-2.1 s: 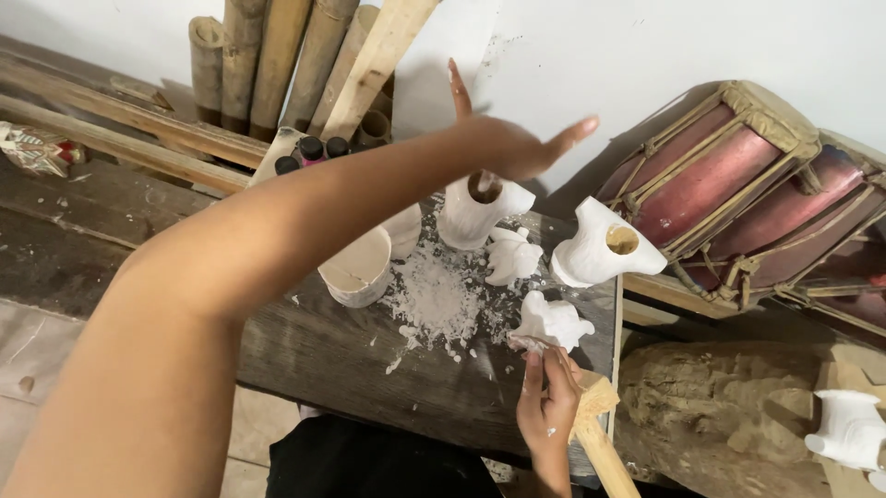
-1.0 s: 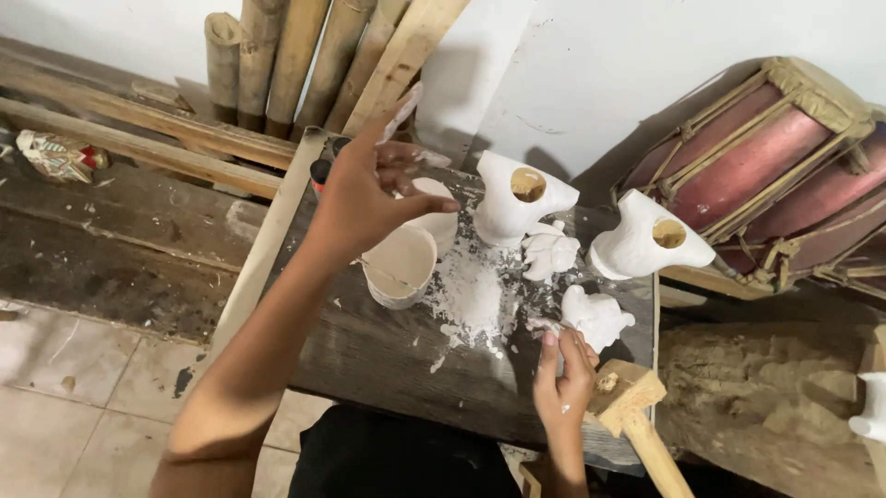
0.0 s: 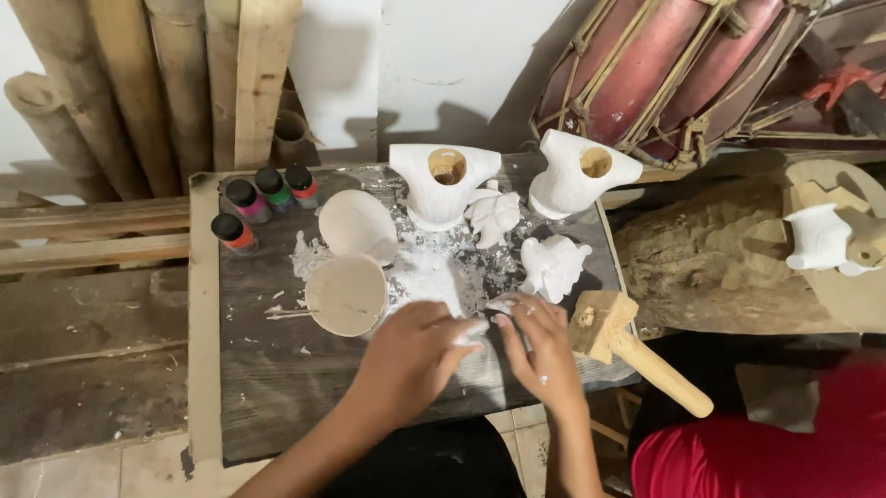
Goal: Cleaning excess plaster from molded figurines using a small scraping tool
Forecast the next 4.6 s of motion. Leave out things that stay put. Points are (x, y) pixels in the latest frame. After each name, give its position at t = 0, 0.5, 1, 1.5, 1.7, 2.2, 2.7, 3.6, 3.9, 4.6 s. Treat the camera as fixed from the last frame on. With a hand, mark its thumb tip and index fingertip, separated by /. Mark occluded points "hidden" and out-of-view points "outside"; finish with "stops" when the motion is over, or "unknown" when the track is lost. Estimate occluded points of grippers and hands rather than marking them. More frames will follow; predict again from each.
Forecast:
small white head figurine with neck stem: (554, 266) (554, 266) (554, 266) (554, 266) (554, 266) (554, 266) (558, 265) (554, 265) (550, 268) (535, 282)
left hand: (478, 348)/(480, 321) (471, 349)/(492, 333) (503, 340)/(501, 312) (484, 330)/(489, 315) (484, 327)/(489, 309) (507, 317)/(521, 325) (500, 305)/(529, 317) (485, 296)/(521, 298) (485, 300)/(519, 301) (469, 336)/(513, 331)
right hand: (504, 324)/(498, 311) (618, 266)/(622, 279) (647, 181)/(616, 164) (619, 157)/(598, 160) (650, 171)/(621, 190) (621, 256)/(609, 249) (615, 254)/(603, 250) (610, 258)/(597, 252) (607, 261)/(596, 255) (601, 260)/(582, 264)

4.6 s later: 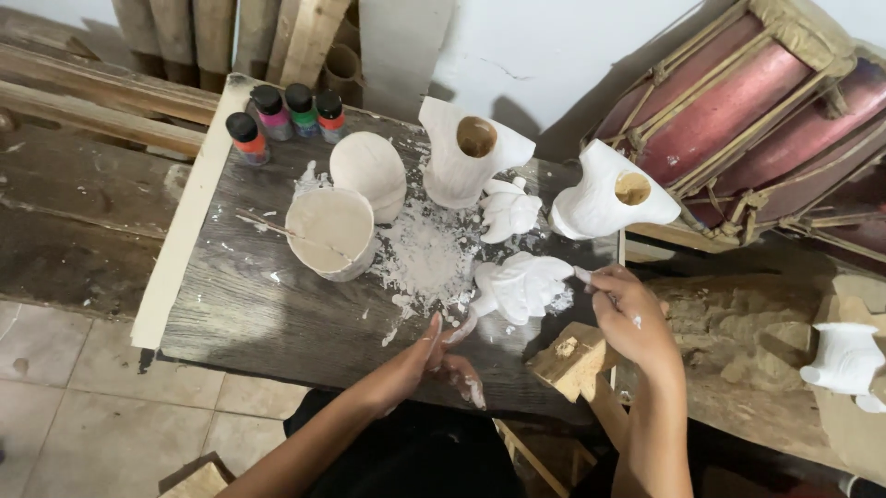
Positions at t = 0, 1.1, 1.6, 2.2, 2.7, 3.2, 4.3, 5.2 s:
small white head figurine with neck stem: (523, 286) (438, 256) (436, 266) (420, 263) stops
thin plaster-coated scraping tool: hidden hidden hidden hidden hidden hidden (425, 236) (493, 282)
left hand: (436, 315)/(485, 330) (361, 307)/(398, 285) (365, 313)/(400, 293) (359, 310)/(355, 318) (289, 205)/(273, 209) (270, 187)/(271, 189) (269, 194)/(257, 192) (287, 208)/(285, 203)
right hand: (601, 291)/(580, 290) (512, 272)/(500, 257) (511, 275)/(504, 265) (442, 264)/(443, 257) (352, 260)/(363, 249) (353, 211)/(370, 206) (467, 248)/(467, 242) (530, 291)/(532, 289)

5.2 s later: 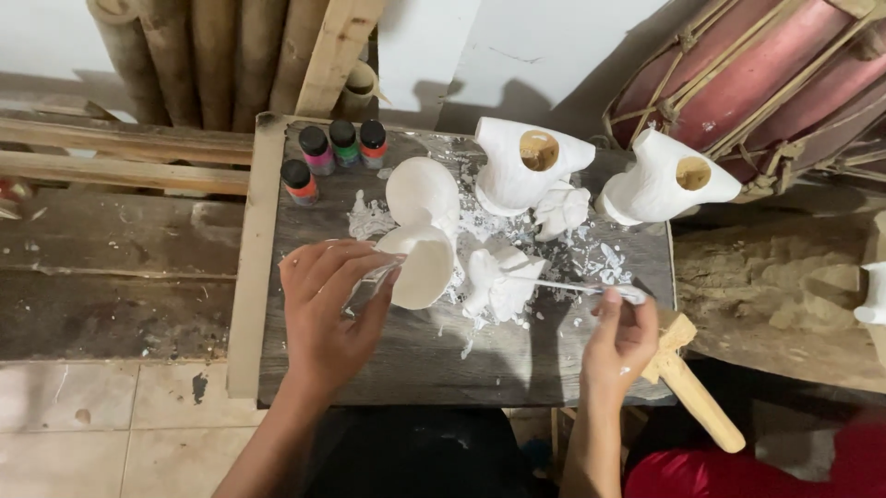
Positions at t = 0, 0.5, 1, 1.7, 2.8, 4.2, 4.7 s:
thin plaster-coated scraping tool: (570, 286) (562, 287) (579, 271) (566, 272) (568, 278) (538, 236) (540, 238)
left hand: (395, 265)/(395, 262) (415, 272)/(422, 267) (458, 305)/(459, 296) (466, 336)/(467, 323) (460, 324)/(456, 307) stops
right hand: (610, 291)/(612, 289) (599, 285)/(598, 287) (616, 273)/(615, 273) (595, 267)/(591, 266) (595, 274)/(592, 273) (576, 231)/(573, 234) (574, 233)/(569, 233)

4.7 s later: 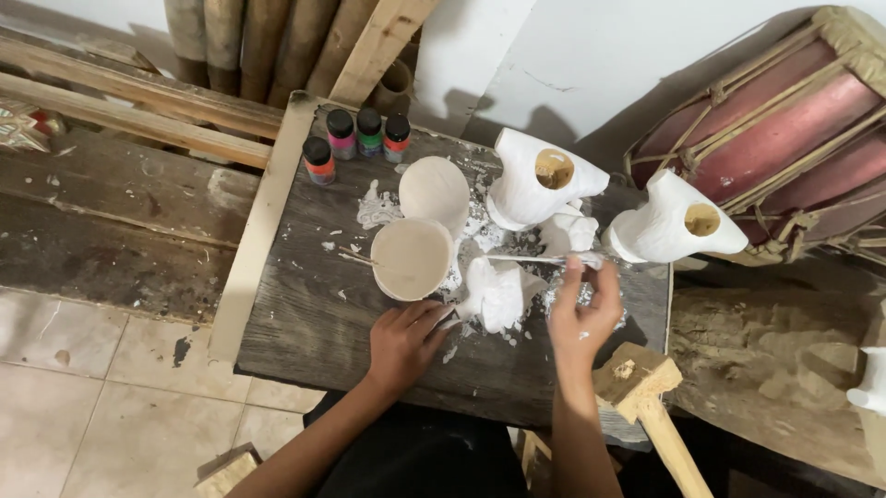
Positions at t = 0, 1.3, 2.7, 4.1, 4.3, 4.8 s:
thin plaster-coated scraping tool: (540, 259) (541, 277) (538, 335) (575, 317) (567, 317) (591, 304)
right hand: (575, 260)/(569, 259) (568, 279)/(562, 281) (563, 346)/(562, 344) (595, 319)/(592, 321) (593, 321)/(592, 326) (620, 312)/(614, 316)

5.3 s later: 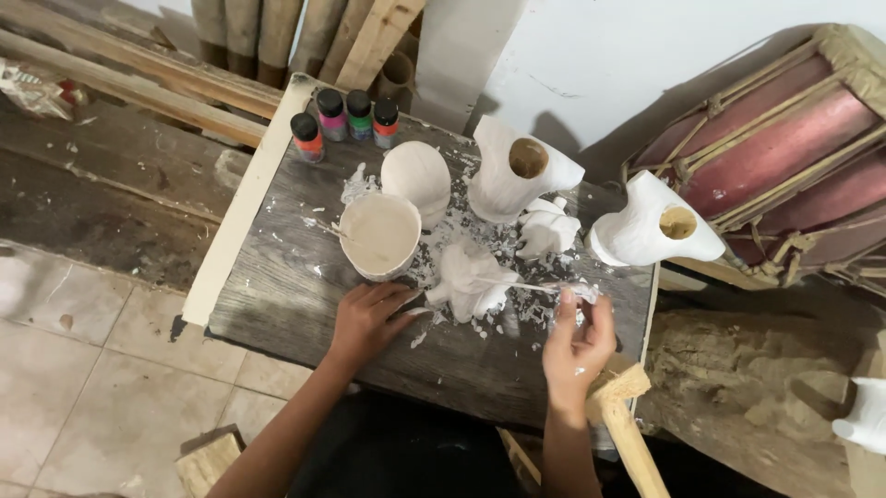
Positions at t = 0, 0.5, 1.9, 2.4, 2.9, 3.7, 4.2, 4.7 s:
thin plaster-coated scraping tool: (545, 289) (554, 298) (537, 305) (492, 325) (545, 308) (512, 296) (485, 316) (488, 305)
right hand: (566, 292)/(562, 297) (585, 318)/(582, 318) (568, 332)/(561, 338) (508, 350)/(495, 359) (572, 336)/(559, 365) (540, 318)/(532, 323) (507, 342)/(504, 337) (508, 331)/(500, 333)

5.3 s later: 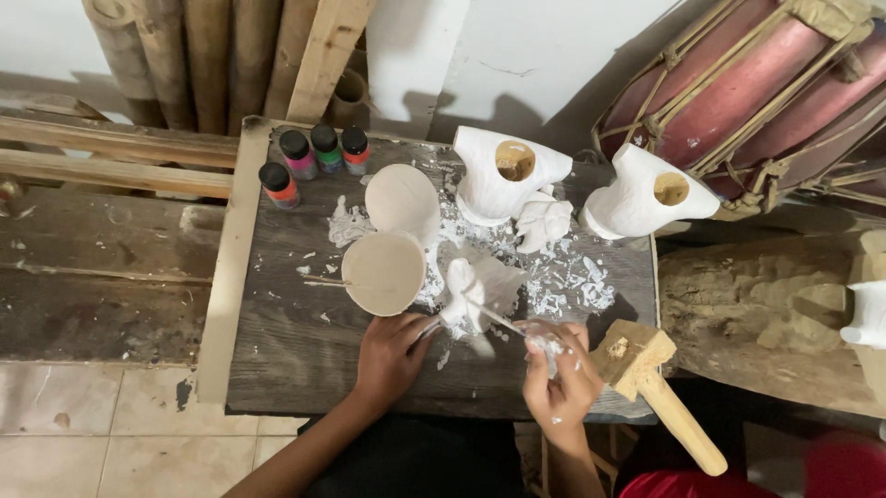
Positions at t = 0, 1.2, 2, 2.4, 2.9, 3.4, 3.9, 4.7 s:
thin plaster-coated scraping tool: (507, 322) (517, 301) (558, 287) (566, 293) (529, 294) (565, 288) (558, 309) (478, 279)
right hand: (535, 342)/(531, 332) (545, 305)/(539, 317) (598, 298)/(593, 297) (610, 304)/(603, 307) (560, 300)/(560, 304) (604, 297)/(600, 299) (588, 308)/(583, 312) (509, 276)/(511, 272)

